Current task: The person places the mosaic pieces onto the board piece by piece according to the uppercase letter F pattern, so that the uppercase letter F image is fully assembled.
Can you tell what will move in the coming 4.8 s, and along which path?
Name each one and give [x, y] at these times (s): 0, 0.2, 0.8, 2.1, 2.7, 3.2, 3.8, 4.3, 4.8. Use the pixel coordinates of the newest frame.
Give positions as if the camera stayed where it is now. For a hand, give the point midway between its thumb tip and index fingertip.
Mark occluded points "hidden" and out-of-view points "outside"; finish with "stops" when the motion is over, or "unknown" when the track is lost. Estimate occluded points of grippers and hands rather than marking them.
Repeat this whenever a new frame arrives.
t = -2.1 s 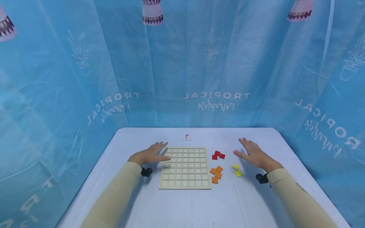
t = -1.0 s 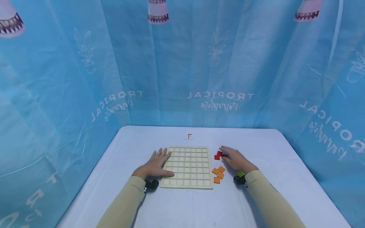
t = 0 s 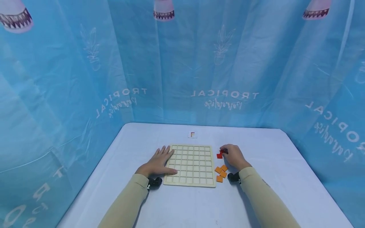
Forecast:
red square tile: [222, 151] [222, 151] [219, 149] [192, 148] [185, 152] stops
right hand: [217, 152] [218, 151] [214, 147] [186, 148] [180, 149] [179, 150] [180, 150] [194, 145] [211, 148]

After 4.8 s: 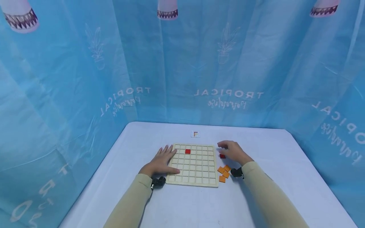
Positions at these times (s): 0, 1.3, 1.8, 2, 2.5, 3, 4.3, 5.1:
red square tile: [222, 156] [222, 156] [219, 153] [217, 150] [206, 150] [198, 150] [193, 152] [193, 152]
right hand: [214, 148] [218, 155] [215, 152] [212, 150] [202, 149] [194, 148] [190, 150] [191, 150]

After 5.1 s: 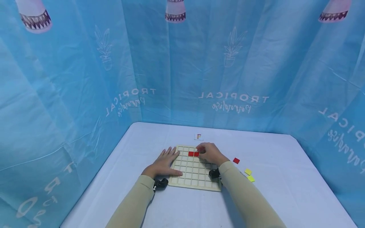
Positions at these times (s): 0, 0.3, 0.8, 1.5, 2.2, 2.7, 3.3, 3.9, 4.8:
red square tile: [236, 161] [236, 161] [236, 161] [237, 160] [237, 159] [234, 156] [225, 154] [218, 152] [211, 153]
right hand: [194, 152] [201, 149] [219, 148] [231, 157] [230, 158] [227, 155] [219, 152] [212, 151] [205, 152]

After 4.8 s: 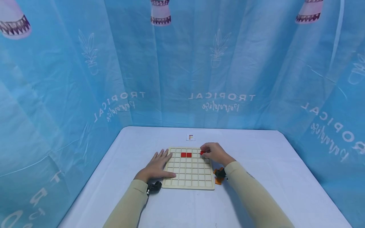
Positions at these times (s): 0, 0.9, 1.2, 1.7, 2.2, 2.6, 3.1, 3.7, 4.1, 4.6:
red square tile: [202, 153] [195, 154] stops
orange square tile: [217, 172] [217, 172] [217, 172] [217, 172] [217, 172] [217, 172] [217, 172] [216, 172] [216, 168] [210, 158]
right hand: [197, 152] [189, 153] [189, 153] [189, 153] [192, 151] [205, 153] [211, 170] [209, 173] [210, 168] [204, 157]

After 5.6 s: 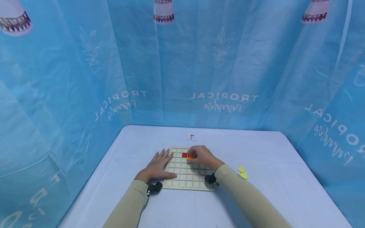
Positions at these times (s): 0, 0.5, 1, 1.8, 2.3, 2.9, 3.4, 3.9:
right hand: [185, 158] [179, 159] [179, 158] [195, 152] [214, 155] [218, 168] stops

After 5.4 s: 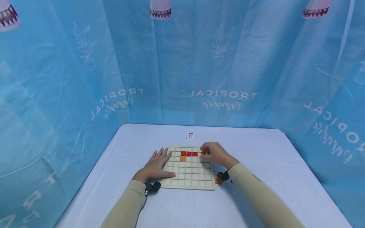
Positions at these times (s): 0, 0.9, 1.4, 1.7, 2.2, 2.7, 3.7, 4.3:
orange square tile: [203, 155] [182, 163] stops
orange square tile: [222, 176] [222, 176] [222, 176] [222, 176] [222, 176] [216, 167] [182, 169] [182, 170]
right hand: [197, 154] [176, 162] [183, 158] [205, 162] [217, 177] [210, 166] [176, 168] [181, 167]

